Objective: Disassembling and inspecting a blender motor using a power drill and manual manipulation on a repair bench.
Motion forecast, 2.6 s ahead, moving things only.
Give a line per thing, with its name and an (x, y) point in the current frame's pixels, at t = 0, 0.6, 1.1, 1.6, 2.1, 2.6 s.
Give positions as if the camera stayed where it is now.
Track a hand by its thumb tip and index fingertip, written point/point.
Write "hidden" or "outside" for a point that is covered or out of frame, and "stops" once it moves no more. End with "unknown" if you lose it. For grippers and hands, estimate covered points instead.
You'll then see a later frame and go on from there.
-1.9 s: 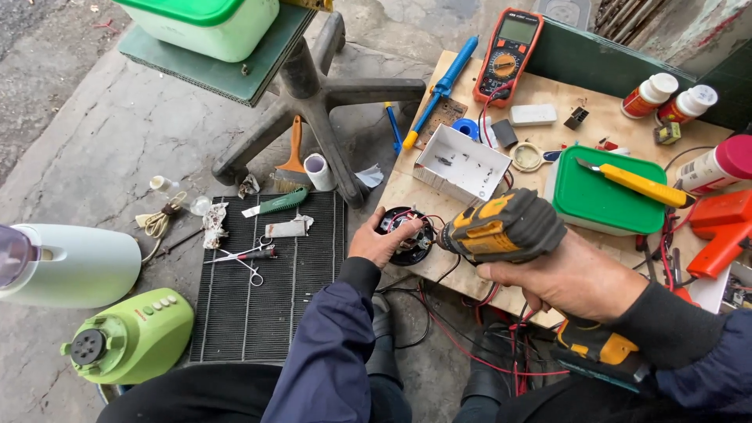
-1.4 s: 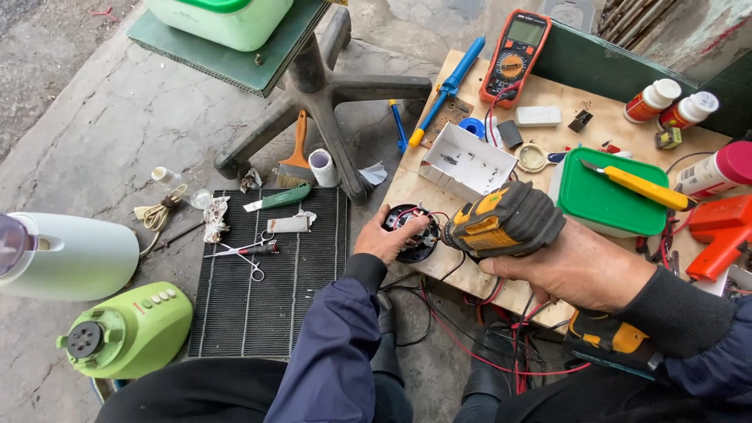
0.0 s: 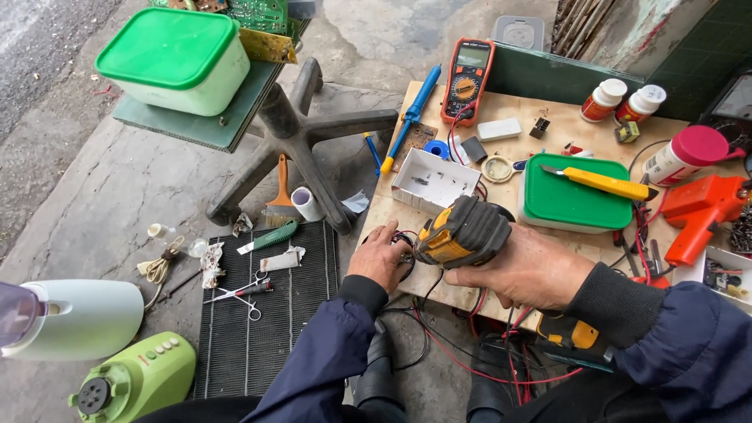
yellow and black cordless drill: (465, 235) (484, 246) (561, 286) (565, 326) (547, 337) (545, 336)
round black plastic motor cover: (399, 256) (399, 256) (401, 258) (401, 258) (415, 253) (411, 253)
left hand: (408, 268)/(408, 253) (407, 262)/(403, 255) (408, 256)/(405, 250) (418, 199)/(414, 195) (416, 261)/(409, 240) (407, 261)/(401, 257)
right hand: (434, 269)/(471, 281) (457, 288)/(469, 281) (518, 315)/(518, 322) (543, 381)/(533, 347) (529, 385)/(519, 354) (508, 360)/(522, 394)

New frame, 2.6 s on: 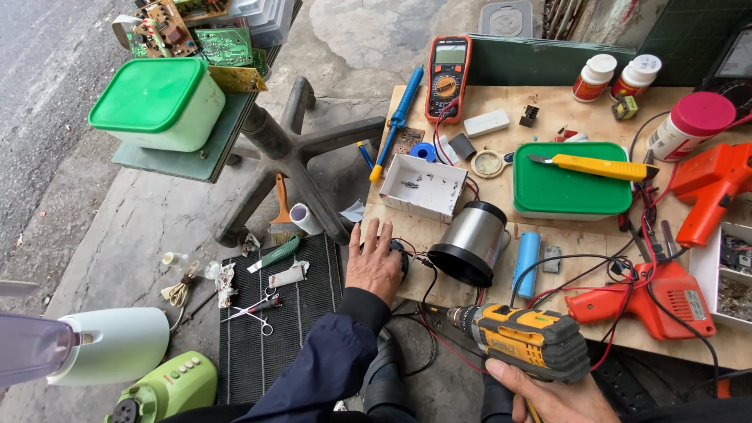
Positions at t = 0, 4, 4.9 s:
round black plastic motor cover: (398, 261) (368, 271) (364, 268)
left hand: (397, 268)/(391, 265) (381, 292)/(355, 249) (393, 293)/(357, 246)
right hand: (489, 366)/(505, 401) (516, 297)/(519, 298) (380, 268)/(365, 246)

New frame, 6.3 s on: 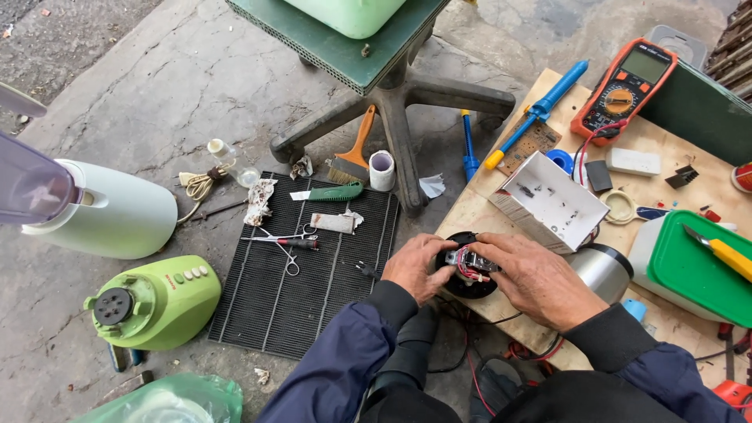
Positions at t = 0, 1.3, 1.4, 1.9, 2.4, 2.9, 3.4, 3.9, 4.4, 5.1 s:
electric motor with cream gearbox: (472, 261) (499, 281) (498, 279) (489, 268) (497, 272) (532, 268) (567, 263) (577, 278) (592, 294) (551, 285)
round black plastic motor cover: (468, 268) (460, 272) (462, 268) (455, 257) (444, 253) (454, 249) (479, 244) (478, 259) stops
left hand: (451, 272)/(454, 247) (480, 314)/(467, 234) (487, 309)/(471, 230) (483, 282)/(464, 224) (456, 273)/(441, 224) (431, 238)/(447, 235) (467, 218)/(460, 218) (537, 266)/(521, 224) (627, 345)/(614, 259) (557, 314)/(536, 258)
right hand: (494, 275)/(473, 248) (506, 311)/(507, 269) (504, 313)/(507, 269) (493, 302)/(498, 257) (506, 297)/(515, 258) (560, 282)/(551, 253) (612, 273)/(582, 253) (621, 284)/(582, 267) (618, 288)/(580, 271) (586, 280)/(556, 271)

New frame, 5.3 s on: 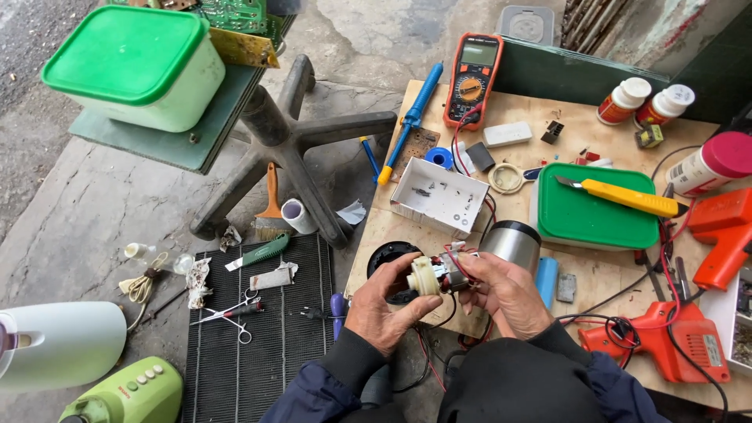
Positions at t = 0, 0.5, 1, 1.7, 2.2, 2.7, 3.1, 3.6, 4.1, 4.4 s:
electric motor with cream gearbox: (439, 274) (436, 277) (434, 280) (454, 269) (451, 276) (475, 285) (465, 302) (473, 296) (431, 301) (422, 292)
left hand: (434, 300)/(419, 255) (433, 307)/(419, 265) (433, 310)/(416, 266) (463, 306)/(433, 252) (456, 315)/(428, 255) (470, 334)/(414, 274) (471, 326)/(440, 293) (477, 316)/(457, 294) (417, 319)/(415, 310) (408, 311)/(410, 305)
right hand: (465, 259)/(453, 258) (451, 262)/(447, 265) (452, 265)/(444, 261) (489, 254)/(461, 251) (480, 251)/(464, 274) (489, 253)/(491, 277) (471, 276)/(482, 300) (466, 267)/(485, 299) (506, 273)/(518, 254) (493, 288)/(512, 239)

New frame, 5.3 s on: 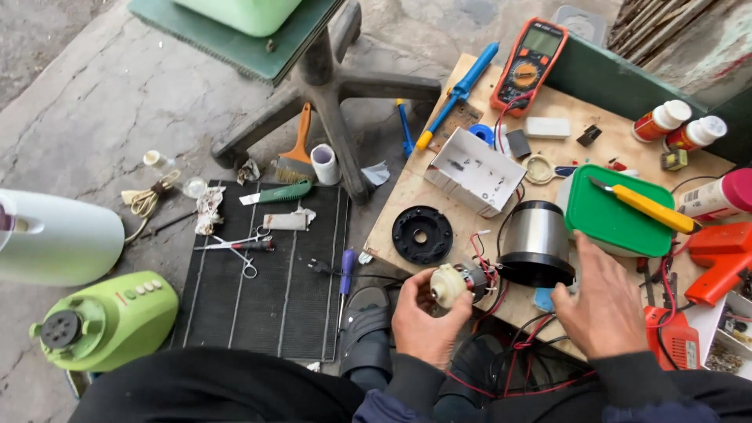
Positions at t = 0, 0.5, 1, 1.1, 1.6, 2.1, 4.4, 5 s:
electric motor with cream gearbox: (459, 283) (458, 288) (462, 287) (462, 287) (472, 278) (467, 279) hidden (473, 300)
flat grey rectangular block: (284, 221) (284, 221) (284, 221) (284, 221) (284, 221) (284, 221) (284, 221) (265, 217)
left hand: (466, 296)/(438, 274) (472, 303)/(444, 270) (471, 300)/(447, 267) (472, 299)/(448, 266) (480, 293)/(458, 254) (477, 294)/(454, 253) (373, 177)/(373, 174) (301, 217)/(299, 216)
right hand: (556, 287)/(579, 233) (515, 316)/(512, 280) (501, 325)/(499, 291) (499, 326)/(498, 293) (500, 331)/(498, 296) (478, 324)/(489, 291) unknown

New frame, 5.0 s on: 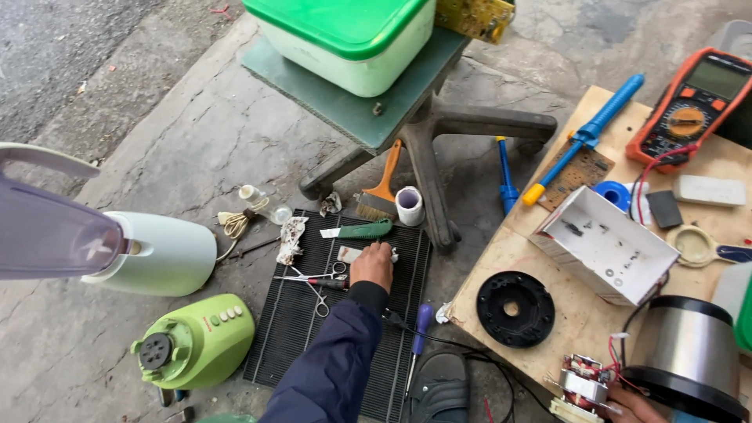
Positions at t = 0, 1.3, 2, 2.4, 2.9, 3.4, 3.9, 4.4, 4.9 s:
electric motor with cream gearbox: (583, 389) (599, 419) (587, 398) (585, 414) (589, 402) (591, 408) outside outside outside
white tissue scrap: hidden outside (551, 422) (568, 412) (603, 421) (600, 422) outside outside outside
flat grey rectangular block: (351, 255) (420, 274) stops
left hand: (387, 258)/(385, 257) outside/(543, 413) (569, 417)/(547, 395) (574, 400)/(557, 387) (587, 411)/(593, 399) outside/(593, 402) outside/(608, 419) (597, 420)/(593, 421) (597, 416)/(599, 404)
right hand: (616, 416)/(604, 389) (638, 409)/(618, 406) (616, 420)/(609, 408) (620, 418)/(615, 406) (619, 418)/(610, 399) (619, 422)/(614, 401) outside outside outside/(639, 421)

